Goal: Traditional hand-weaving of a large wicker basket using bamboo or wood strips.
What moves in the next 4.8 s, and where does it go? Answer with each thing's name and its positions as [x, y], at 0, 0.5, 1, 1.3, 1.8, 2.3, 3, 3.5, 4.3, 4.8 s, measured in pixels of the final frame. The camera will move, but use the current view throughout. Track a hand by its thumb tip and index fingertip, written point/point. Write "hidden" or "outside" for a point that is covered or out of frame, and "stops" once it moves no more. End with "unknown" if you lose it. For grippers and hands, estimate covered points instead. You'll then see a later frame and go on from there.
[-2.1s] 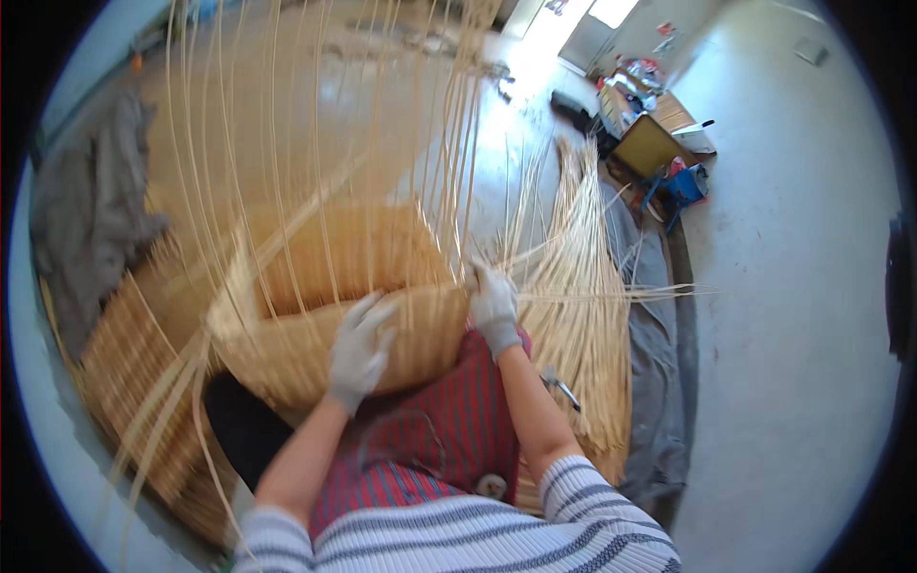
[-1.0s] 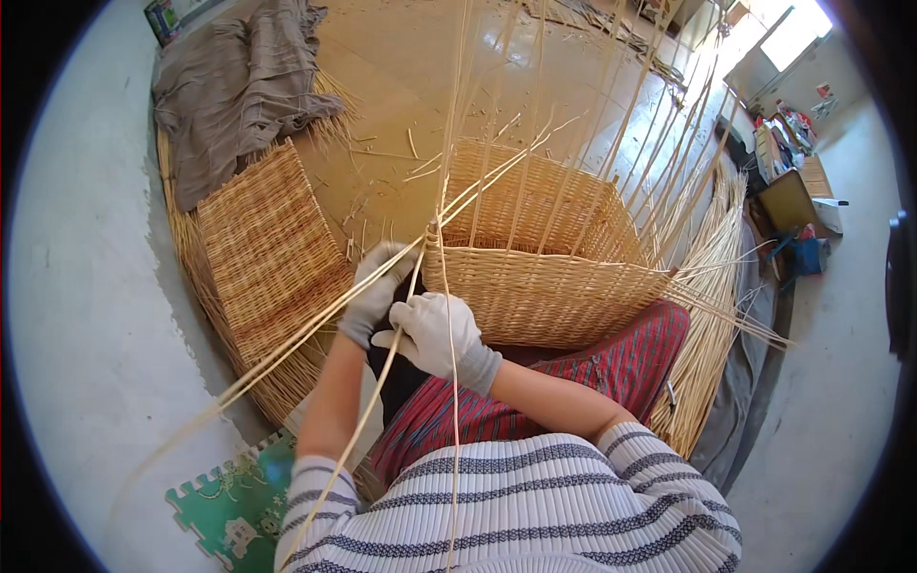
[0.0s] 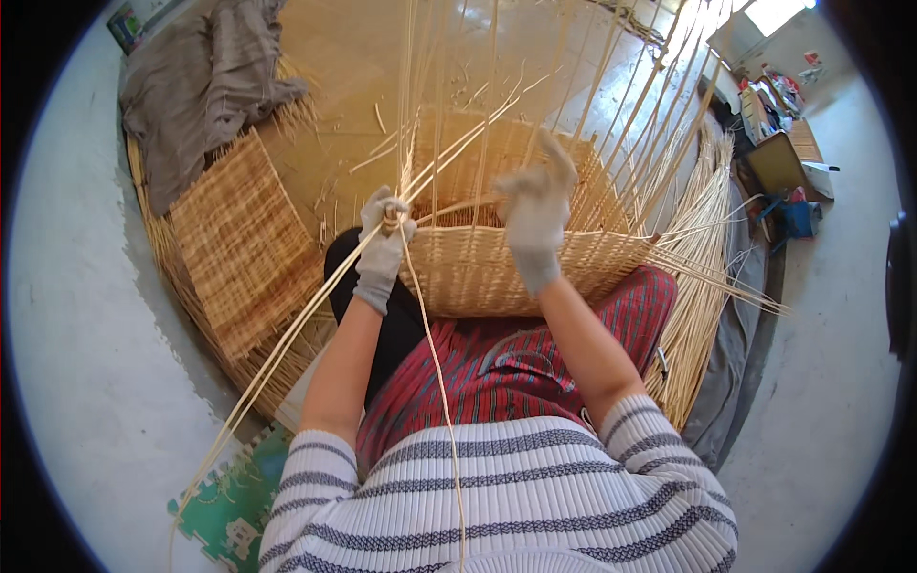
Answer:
large unfinished wicker basket: [513, 222] [521, 224] [517, 217] [521, 218] [517, 222] [517, 216] [524, 193] [513, 192] [520, 195] [519, 199]
left hand: [407, 222]/[394, 195] [479, 217]/[476, 221] [481, 210]/[475, 220] [480, 204]/[474, 214] [492, 211]/[484, 215] [506, 189]/[491, 191] [562, 181]/[549, 154] [580, 202]/[597, 176] [391, 204]/[380, 163] [385, 209]/[377, 172]
right hand: [512, 177]/[520, 150] [537, 220]/[536, 208] [525, 243]/[543, 207] [496, 192]/[530, 147] [577, 234]/[569, 227] [610, 231]/[609, 227] [649, 207]/[647, 200] [693, 223]/[694, 216] [413, 104]/[459, 121] [399, 94]/[407, 79]

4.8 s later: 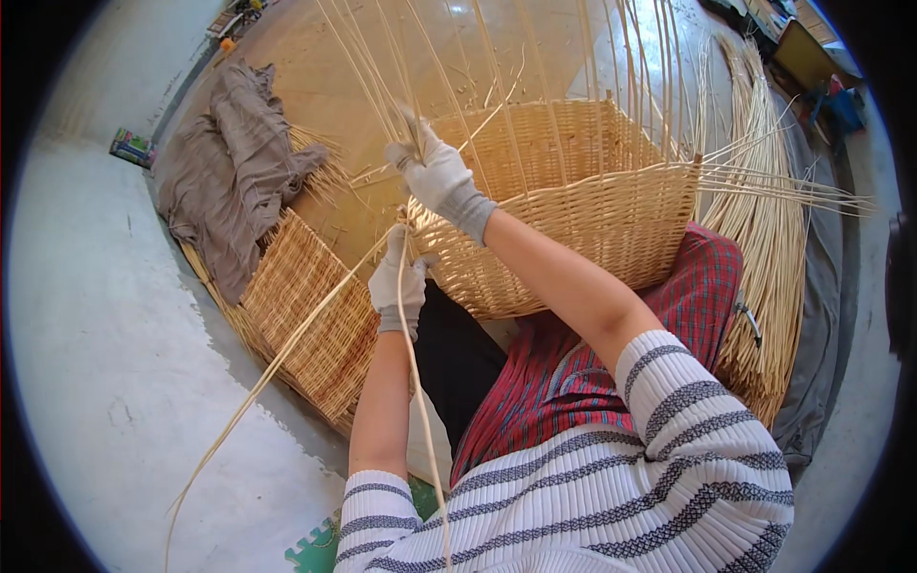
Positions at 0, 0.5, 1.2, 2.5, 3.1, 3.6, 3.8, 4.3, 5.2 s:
large unfinished wicker basket: [556, 203] [553, 199] [553, 188] [545, 195] [553, 200] [561, 199] [561, 195] [545, 196] [547, 227]
left hand: [426, 256]/[405, 225] [444, 254]/[412, 226] [473, 197]/[469, 198] [555, 185]/[527, 154] [652, 198]/[670, 164] [672, 185]/[665, 153] [642, 177]/[652, 175] [592, 186]/[585, 156] [425, 270]/[420, 273]
right hand: [383, 156]/[389, 133] [487, 184]/[486, 203] [484, 128]/[476, 64] [648, 169]/[653, 143] [708, 135]/[713, 117] [659, 191]/[655, 171] [689, 164]/[694, 148] [681, 156]/[689, 156] [478, 315]/[459, 296]

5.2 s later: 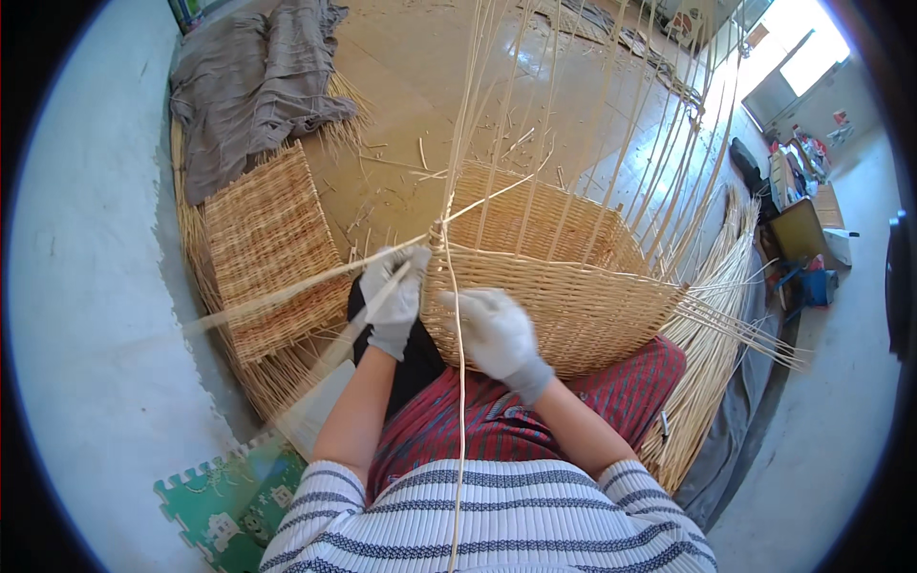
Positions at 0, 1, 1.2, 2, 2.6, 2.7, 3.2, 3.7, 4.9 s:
large unfinished wicker basket: [547, 268] [551, 276] [554, 276] [561, 282] [570, 287] [566, 283] [550, 271] [555, 269] [548, 274]
left hand: [426, 255]/[417, 256] [415, 246]/[425, 250] [427, 265]/[444, 238] [452, 252]/[446, 241] [462, 290]/[457, 265] [493, 263]/[493, 235] [521, 253]/[515, 260] [523, 264]/[511, 244] [618, 307]/[646, 279]
right hand: [461, 315]/[455, 290] [378, 292]/[392, 292] [370, 315]/[402, 322] [495, 168]/[515, 114] [492, 229]/[495, 215] [498, 241]/[498, 234] [570, 205]/[591, 158] [615, 263]/[643, 244] [673, 270]/[685, 252]

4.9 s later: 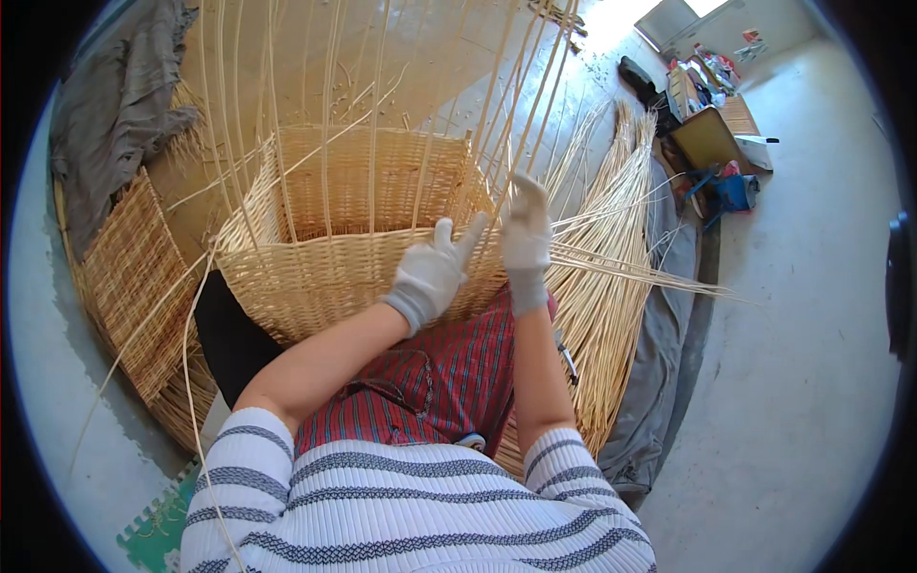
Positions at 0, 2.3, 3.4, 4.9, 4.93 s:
left hand: [452, 254]/[481, 215] [239, 262]/[223, 245] [277, 263]/[293, 221] [464, 239]/[493, 212] [485, 236]/[513, 210]
right hand: [513, 198]/[524, 175] [219, 171]/[219, 158] [366, 267]/[367, 232] [561, 229]/[585, 210] [562, 227]/[590, 209]

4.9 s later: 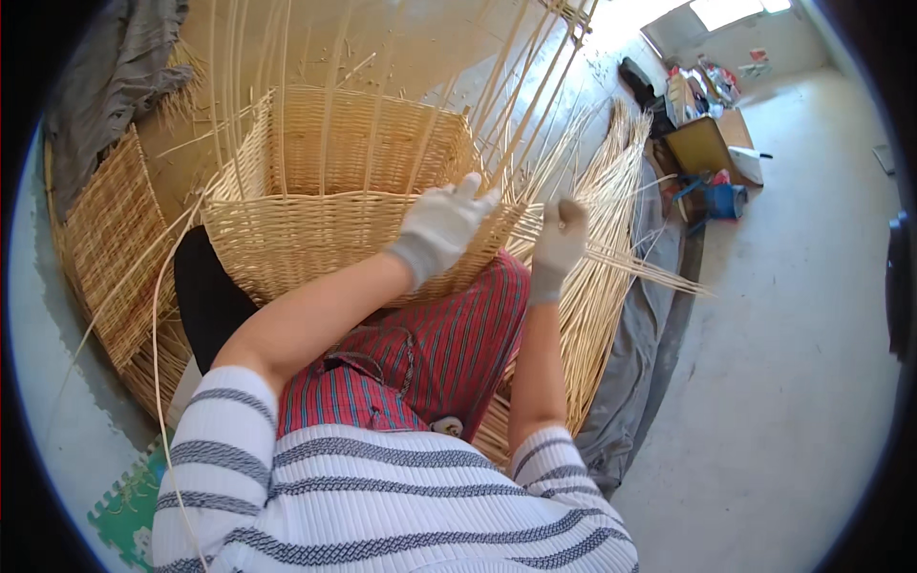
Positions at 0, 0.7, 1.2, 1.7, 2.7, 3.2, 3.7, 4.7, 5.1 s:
large unfinished wicker basket: [358, 198] [370, 197] [371, 195] [380, 195] [377, 203] [358, 209] [358, 197] stops
white rectangular board: [199, 407] [199, 407] [199, 407] [199, 407] [199, 407] [199, 407] [230, 410] [194, 139] [211, 181]
left hand: [473, 210]/[504, 186] [214, 231]/[216, 218] [244, 220]/[243, 206] [240, 210]/[222, 204] [342, 181]/[337, 177] [191, 338]/[187, 329] [207, 385]/[207, 374] [208, 121]/[213, 114] [218, 155]/[222, 142]
right hand: [551, 209]/[579, 193] [220, 292]/[211, 274] [304, 221]/[303, 203] [358, 218]/[357, 207] [338, 59]/[354, 25] [317, 222]/[330, 193] [258, 382]/[252, 374] [265, 368]/[262, 368] [272, 364]/[269, 366]

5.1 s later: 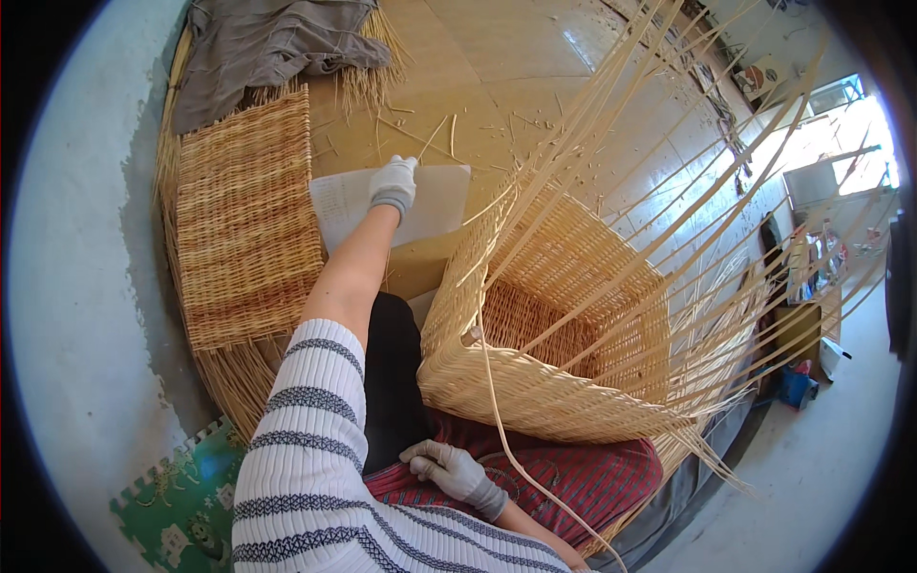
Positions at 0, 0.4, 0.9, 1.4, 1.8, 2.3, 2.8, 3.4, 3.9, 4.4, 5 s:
large unfinished wicker basket: [552, 318] [552, 318] [552, 318] [552, 318] [552, 318] [552, 318] [552, 318] [552, 318] [549, 328] [559, 338] [560, 333]
short wicker strip: hidden hidden hidden hidden [283, 451] [489, 426] [549, 456] [643, 393] [645, 375] hidden hidden
left hand: [406, 177]/[414, 163] [374, 229]/[375, 204] [339, 418]/[342, 411] [306, 431]/[296, 417] [257, 418]/[258, 410] [434, 429]/[442, 411] [545, 454]/[547, 446] [529, 473]/[534, 466] [554, 386]/[608, 361] [611, 406]/[663, 394] [594, 416]/[625, 406]
right hand: [413, 461]/[404, 456] [414, 455]/[405, 451] [417, 459]/[412, 453] [404, 457]/[402, 452] [404, 458]/[399, 452] [537, 450]/[538, 433] [572, 467]/[589, 444] [673, 417]/[680, 409] [671, 356]/[704, 341] [691, 412]/[697, 401] [669, 443]/[678, 430]

